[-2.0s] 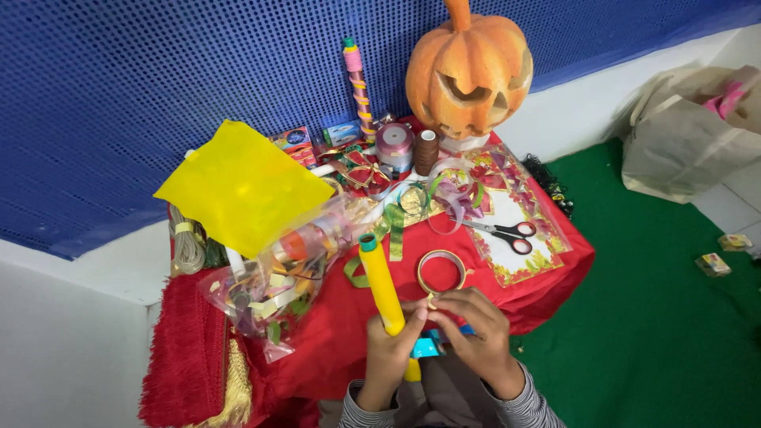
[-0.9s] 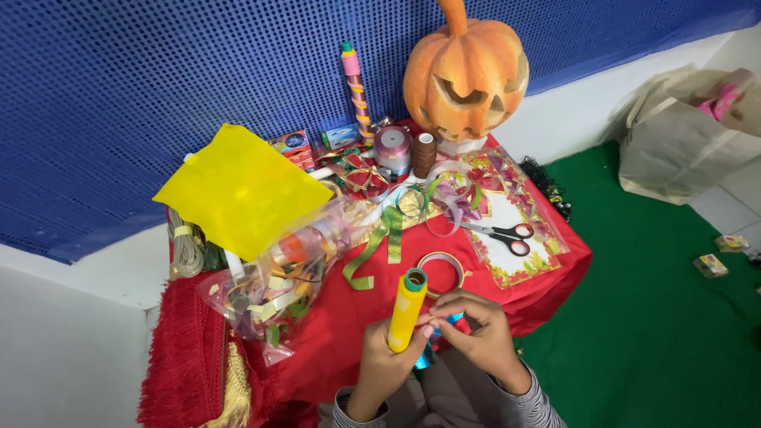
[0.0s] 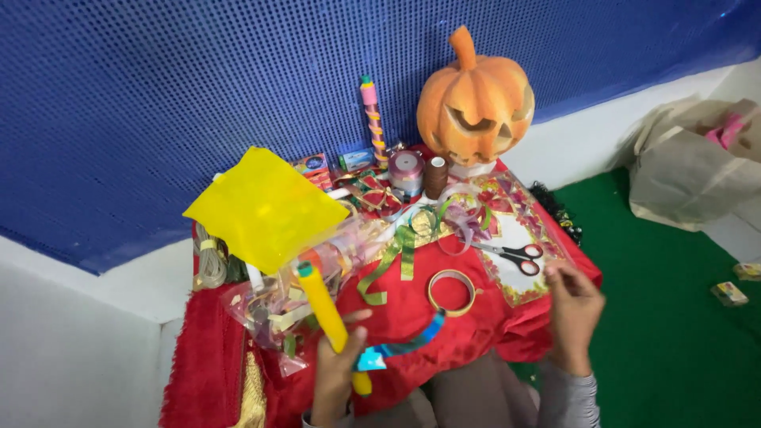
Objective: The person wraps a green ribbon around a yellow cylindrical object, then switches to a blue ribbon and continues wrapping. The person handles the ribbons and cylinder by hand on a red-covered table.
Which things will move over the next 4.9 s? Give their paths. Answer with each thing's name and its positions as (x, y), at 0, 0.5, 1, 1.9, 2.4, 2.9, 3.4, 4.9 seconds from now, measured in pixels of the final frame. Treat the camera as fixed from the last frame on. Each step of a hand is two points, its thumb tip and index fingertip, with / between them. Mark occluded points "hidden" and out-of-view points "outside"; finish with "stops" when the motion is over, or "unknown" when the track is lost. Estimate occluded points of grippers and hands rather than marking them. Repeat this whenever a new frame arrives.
yellow cylinder with green ends: (332, 326) (307, 361) (202, 424) (228, 383) (236, 378) (246, 373) (269, 359) (371, 372)
shiny blue ribbon: (404, 348) (374, 388) (308, 417) (342, 391) (347, 384) (347, 384) (358, 382) (424, 360)
small scrap of tape backing: (551, 271) (549, 271) (525, 271) (596, 289) (600, 292) (574, 257) hidden (590, 259)
left hand: (363, 327)/(367, 314) (323, 362)/(342, 350) outside/(252, 399) (254, 400)/(276, 370) (259, 395)/(281, 367) (269, 387)/(287, 362) (290, 374)/(309, 351) (397, 375)/(403, 366)
right hand: (549, 269)/(550, 263) (551, 272)/(552, 270) (537, 277)/(537, 267) (593, 290)/(593, 283) (595, 293)/(598, 289) (572, 259)/(572, 255) (570, 229)/(565, 226) (460, 337)/(455, 335)

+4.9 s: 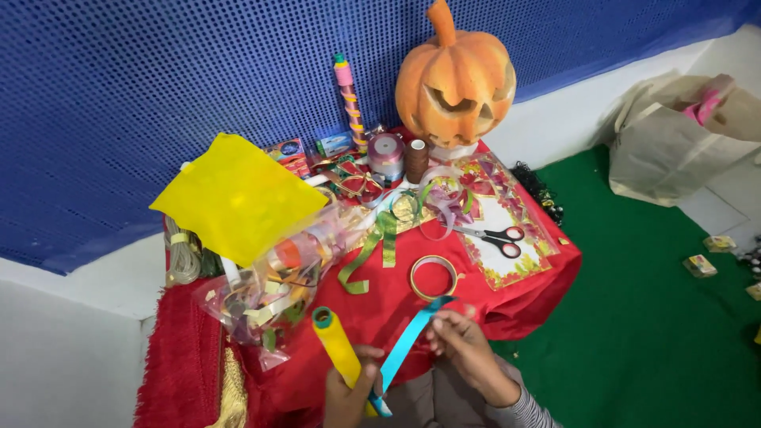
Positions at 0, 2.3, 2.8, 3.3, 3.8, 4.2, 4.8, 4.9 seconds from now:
yellow cylinder with green ends: (347, 363) (416, 415) (430, 349) (431, 348) (441, 354) (455, 406) stops
shiny blue ribbon: (402, 347) (452, 348) (452, 393) (447, 379) (441, 365) (436, 352) stops
left hand: (374, 365)/(380, 355) (433, 424)/(426, 393) (450, 353)/(436, 349) (435, 353)/(420, 358) (440, 366)/(428, 359) (448, 375)/(453, 369) stops
right hand: (437, 322)/(433, 320) (456, 319)/(462, 325) (439, 358)/(431, 351) (454, 360)/(461, 339) (462, 357)/(463, 350) (463, 360)/(461, 362) stops

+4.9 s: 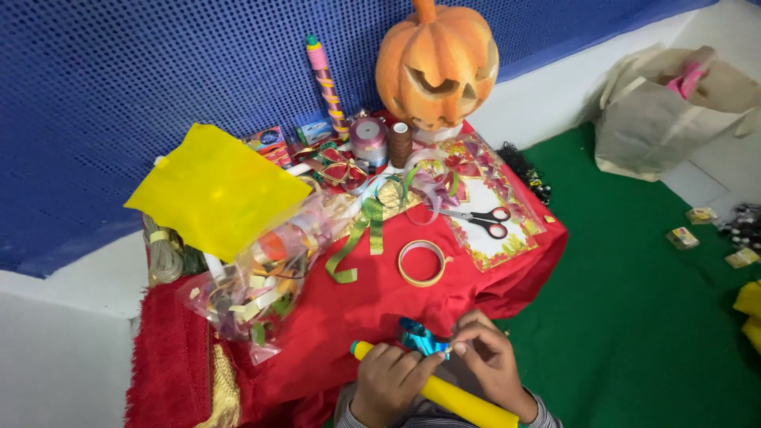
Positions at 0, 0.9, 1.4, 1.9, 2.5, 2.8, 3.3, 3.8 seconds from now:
yellow cylinder with green ends: (440, 391) (440, 384) (440, 382) (324, 314) stops
shiny blue ribbon: (422, 339) (426, 342) (428, 342) (362, 366) (354, 372) (361, 365) (360, 325) (357, 326)
left hand: (441, 360)/(440, 356) (437, 356)/(437, 349) (434, 351)/(433, 346) (351, 315)/(348, 312) stops
right hand: (456, 342)/(454, 346) (455, 331)/(450, 339) (465, 331)/(459, 333) (567, 233)/(567, 232) (557, 213)/(557, 207) (554, 221)/(555, 213) stops

